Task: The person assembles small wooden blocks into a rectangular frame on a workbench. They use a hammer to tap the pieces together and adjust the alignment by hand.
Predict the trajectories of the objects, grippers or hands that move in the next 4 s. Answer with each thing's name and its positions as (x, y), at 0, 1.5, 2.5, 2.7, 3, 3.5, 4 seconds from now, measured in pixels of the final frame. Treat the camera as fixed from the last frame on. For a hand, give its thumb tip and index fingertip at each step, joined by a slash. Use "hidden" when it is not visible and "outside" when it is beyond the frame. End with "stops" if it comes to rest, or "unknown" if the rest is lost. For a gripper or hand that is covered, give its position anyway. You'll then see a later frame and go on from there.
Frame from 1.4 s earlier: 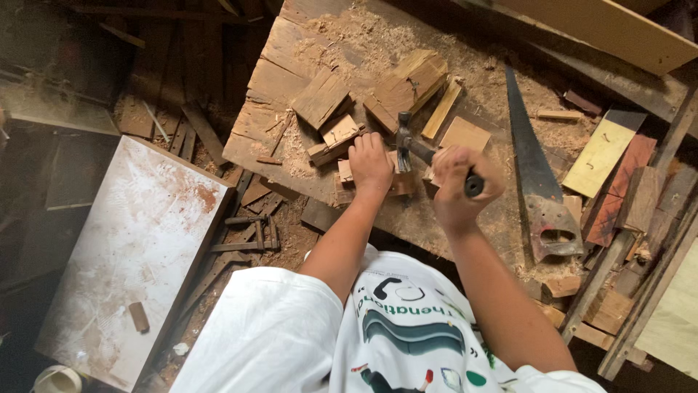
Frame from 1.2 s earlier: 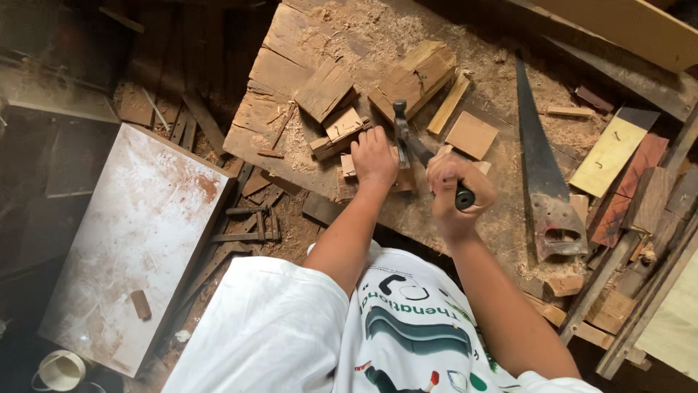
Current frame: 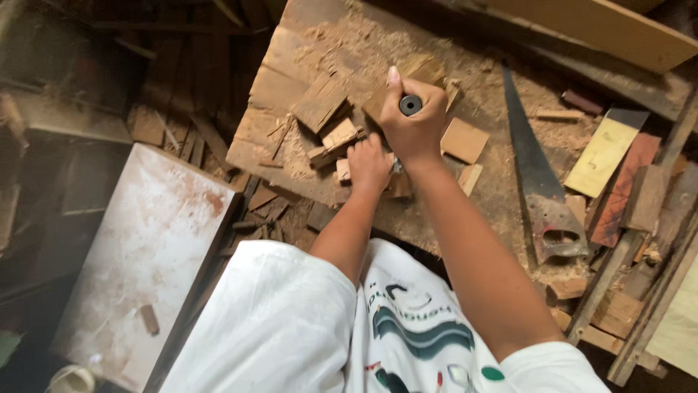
black claw hammer: (406, 122) (405, 112) (469, 177) (495, 209) (520, 293) (549, 308) (568, 272)
small pale wooden block: (364, 168) (363, 171) (385, 189) (414, 202) (430, 234) (438, 239) (443, 230)
left hand: (391, 153)/(376, 147) (394, 197)/(380, 155) (407, 196)/(399, 184) (435, 217)/(413, 211) (439, 260)/(460, 237) (460, 238)/(470, 226) (466, 230)/(471, 214)
right hand: (392, 73)/(399, 111) (396, 67)/(398, 102) (538, 168)/(510, 179) (568, 227)/(551, 233) (560, 326)/(542, 334) (567, 326)/(542, 329) (580, 241)/(563, 263)

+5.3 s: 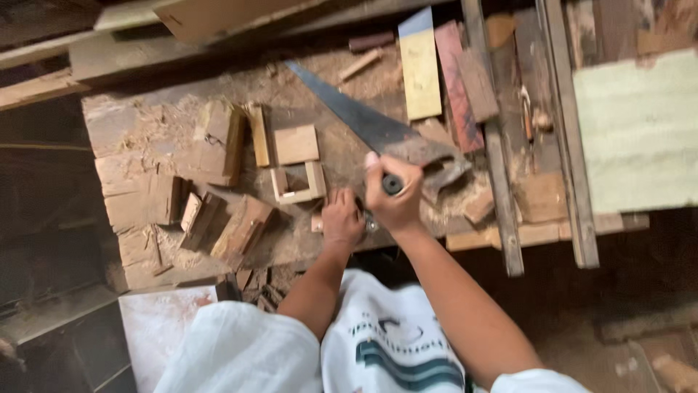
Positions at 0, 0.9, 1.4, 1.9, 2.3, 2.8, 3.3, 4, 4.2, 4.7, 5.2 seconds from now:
black claw hammer: (385, 194) (351, 272) (331, 281) (343, 245) (341, 253) (340, 244) (337, 211) (346, 183) (347, 178) (344, 171) (393, 191)
small pale wooden block: (338, 223) (335, 218) (334, 217) (319, 236) (328, 244) (337, 213) (329, 225) (332, 223) (332, 221) (329, 228) (334, 250)
left hand: (359, 209)/(352, 196) (353, 201)/(346, 191) (359, 202)/(348, 189) (332, 224)/(329, 209) (325, 255)/(325, 252) (345, 197)/(344, 196) (350, 203)/(344, 206) (346, 201)/(342, 203) (344, 199)/(342, 202) (345, 215)/(342, 214) (338, 274)/(323, 246)
right hand: (364, 168)/(370, 186) (356, 301)/(361, 317) (340, 317)/(347, 335) (352, 217)/(357, 250) (350, 223)/(353, 248) (350, 219)/(353, 245) (350, 147)/(346, 182) (347, 102)/(338, 135) (345, 90)/(340, 121) (316, 84)/(331, 117) (443, 115)/(442, 133)

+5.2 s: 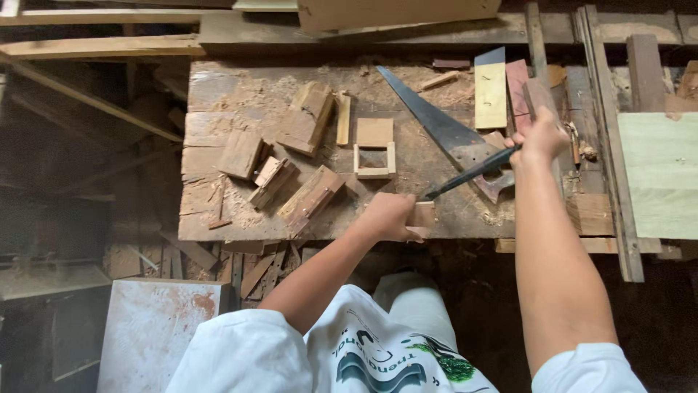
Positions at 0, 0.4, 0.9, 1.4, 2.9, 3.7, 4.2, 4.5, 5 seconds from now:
black claw hammer: (477, 171) (471, 187) (465, 191) (462, 172) (455, 119) (455, 117) (486, 92) (504, 88) (500, 87)
small pale wooden block: (416, 215) (410, 221) (406, 225) (411, 220) (439, 189) (427, 173) (348, 177) (344, 159) (331, 153)
small nail: hidden hidden hidden hidden hidden hidden hidden (444, 125) (431, 147)
left hand: (416, 238)/(404, 211) (411, 237)/(408, 220) (413, 246)/(411, 235) (422, 244)/(416, 235) (435, 197)/(426, 189) (435, 188)/(421, 171) (366, 177)/(355, 165) (342, 159)/(332, 148) (405, 156)/(402, 138)
right hand: (541, 106)/(537, 120) (539, 142)/(531, 149) (518, 150)/(517, 153) (511, 123)/(512, 123) (477, 51)/(478, 49) (474, 57)/(476, 54) (524, 38)/(523, 43) (585, 8)/(574, 26) (583, 14)/(556, 62)

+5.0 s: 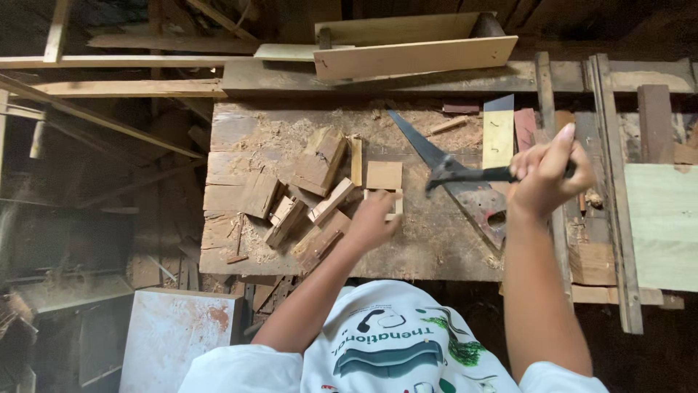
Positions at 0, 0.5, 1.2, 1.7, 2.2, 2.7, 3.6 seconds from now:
black claw hammer: (491, 174) (466, 210) (472, 179) (440, 193) (452, 188) stops
flat square wooden panel: (384, 175) (384, 175) (384, 175) (384, 175) (384, 175) (378, 173) (376, 201)
small nail: (426, 207) (410, 233) (409, 269) (370, 199) (363, 204) (339, 232) (353, 215)
left hand: (399, 219)/(397, 200) (409, 236)/(407, 245) (408, 259)/(406, 272) (372, 201)/(371, 198) (362, 210)/(363, 201) (342, 239)/(344, 230) (354, 218)/(356, 210)
right hand: (567, 130)/(541, 168) (568, 173)/(534, 208) (541, 145)/(533, 181) (398, 247)/(418, 251) (424, 208)/(425, 201) (386, 191)/(379, 157) (382, 223)/(379, 189)

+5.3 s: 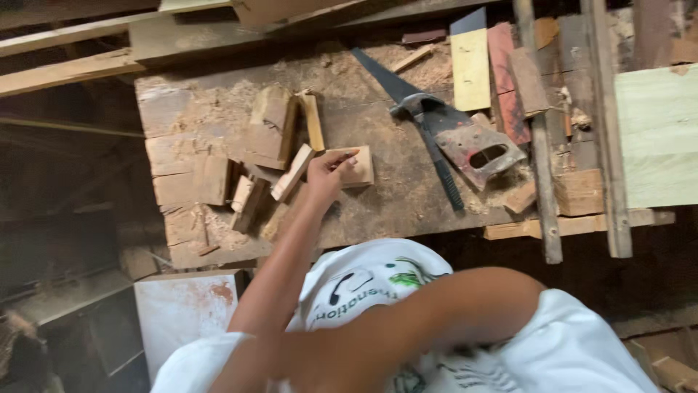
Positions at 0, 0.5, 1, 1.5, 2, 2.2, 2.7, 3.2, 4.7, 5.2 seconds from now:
black claw hammer: (432, 147) (432, 147) (443, 144) (433, 156) (413, 176) (414, 176) (424, 182) (431, 185) (422, 185) (417, 186)
flat square wooden panel: (352, 167) (364, 165) (369, 169) (367, 168) (365, 173) (366, 171) (370, 167) stops
small nail: (351, 155) (368, 151) (370, 150) (368, 149) (370, 151) (368, 150) (369, 148) (365, 144) (368, 146) (362, 145)
left hand: (354, 161)/(355, 153) (370, 160)/(373, 151) (368, 154)/(371, 147) (370, 153)/(370, 148) (373, 153)/(369, 153) (372, 154)/(369, 152) (370, 154)/(368, 149) stops
right hand: outside/(271, 353) (436, 184)/(456, 170) (441, 174)/(457, 162) (424, 180)/(430, 176) (420, 211)/(430, 198) (420, 213)/(430, 201) (421, 218)/(429, 208) (423, 220)/(430, 211) (419, 221)/(424, 212) (416, 223)/(420, 215)

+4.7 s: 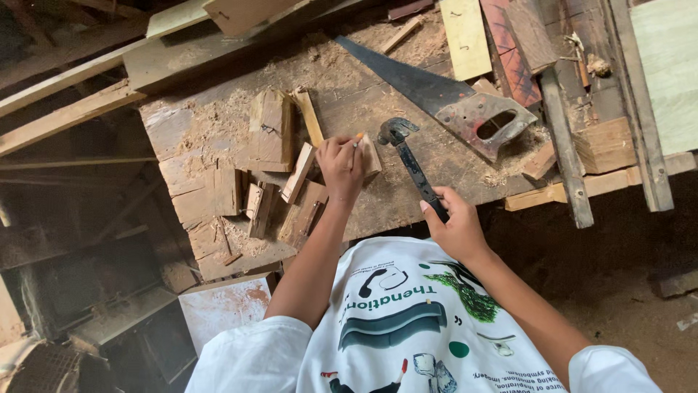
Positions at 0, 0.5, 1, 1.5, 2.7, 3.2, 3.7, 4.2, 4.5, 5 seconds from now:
black claw hammer: (413, 168) (412, 169) (411, 175) (412, 171) (412, 166) (410, 167) (408, 167) (405, 169) (395, 170) (396, 171)

